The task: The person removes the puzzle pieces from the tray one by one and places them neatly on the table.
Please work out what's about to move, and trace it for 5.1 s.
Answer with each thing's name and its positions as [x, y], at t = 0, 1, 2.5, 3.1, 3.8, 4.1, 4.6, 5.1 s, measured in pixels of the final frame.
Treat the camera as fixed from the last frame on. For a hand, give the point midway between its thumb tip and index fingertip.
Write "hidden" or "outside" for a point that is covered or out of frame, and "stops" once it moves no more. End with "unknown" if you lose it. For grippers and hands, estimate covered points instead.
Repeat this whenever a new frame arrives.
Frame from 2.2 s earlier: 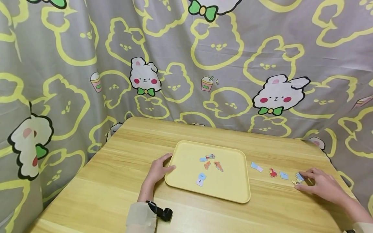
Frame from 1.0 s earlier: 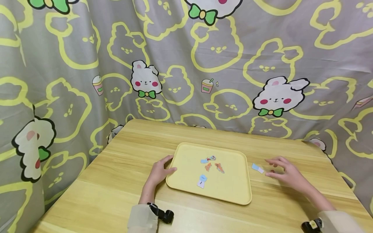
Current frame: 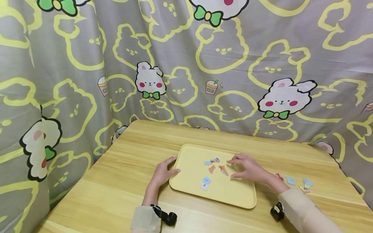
long orange puzzle piece: [224, 170] [224, 169] [236, 170] [248, 176] [261, 184] [265, 184] stops
right hand: [230, 171] [225, 173] [237, 174] [249, 181] [262, 187] [267, 189] stops

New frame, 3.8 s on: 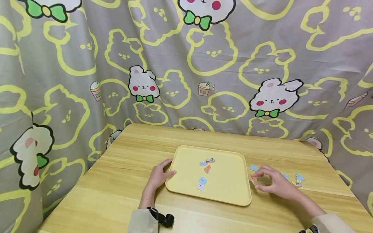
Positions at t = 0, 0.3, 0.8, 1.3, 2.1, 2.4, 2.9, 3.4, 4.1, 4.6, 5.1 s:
right hand: [255, 184] [260, 185] [260, 187] [260, 187] [260, 186] [255, 182] [233, 180] [210, 182] [201, 186] [201, 185] [202, 181]

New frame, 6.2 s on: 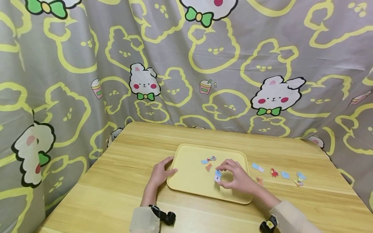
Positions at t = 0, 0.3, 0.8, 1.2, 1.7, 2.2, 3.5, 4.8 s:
blue and white puzzle piece: [218, 176] [227, 176] [240, 177] [251, 179] [265, 182] [273, 184] [274, 186] hidden
right hand: [218, 178] [227, 178] [240, 179] [252, 181] [266, 184] [274, 186] [275, 187] [234, 172]

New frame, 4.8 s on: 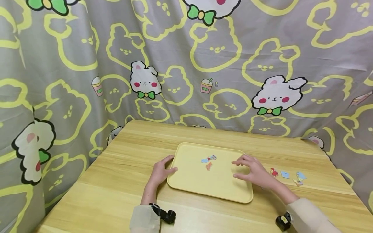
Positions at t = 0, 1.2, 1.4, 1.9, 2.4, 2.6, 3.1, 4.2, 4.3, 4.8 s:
small orange puzzle piece: [209, 166] [209, 166] [209, 166] [209, 166] [210, 165] [210, 164] [214, 164] [229, 169] [231, 170] [245, 173]
right hand: [234, 171] [212, 168] [211, 169] [210, 168] [211, 167] [212, 167] [215, 167] [230, 173] [233, 173] [246, 176]

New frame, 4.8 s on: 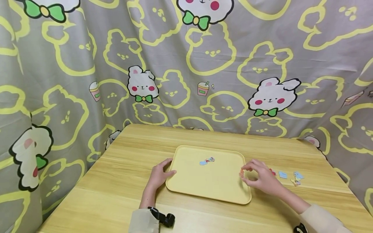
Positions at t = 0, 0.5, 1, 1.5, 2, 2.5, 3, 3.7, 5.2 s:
small orange puzzle piece: [242, 173] [256, 177] [268, 180] [278, 184] [285, 186] [285, 188] [284, 188] hidden hidden
right hand: [244, 177] [258, 181] [270, 184] [280, 188] [287, 189] [287, 190] [286, 189] [278, 180] [218, 159]

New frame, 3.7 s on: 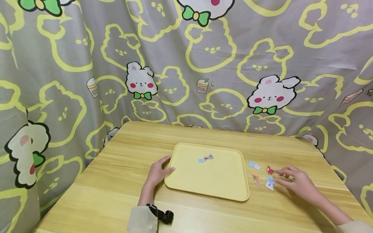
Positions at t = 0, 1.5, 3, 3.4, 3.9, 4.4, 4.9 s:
blue and red patterned puzzle piece: [206, 159] [206, 159] [207, 158] [208, 154] [210, 153] [216, 154] [225, 156]
right hand: [277, 178] [217, 157] [213, 158] [214, 156] [216, 157] [223, 158] [232, 160]

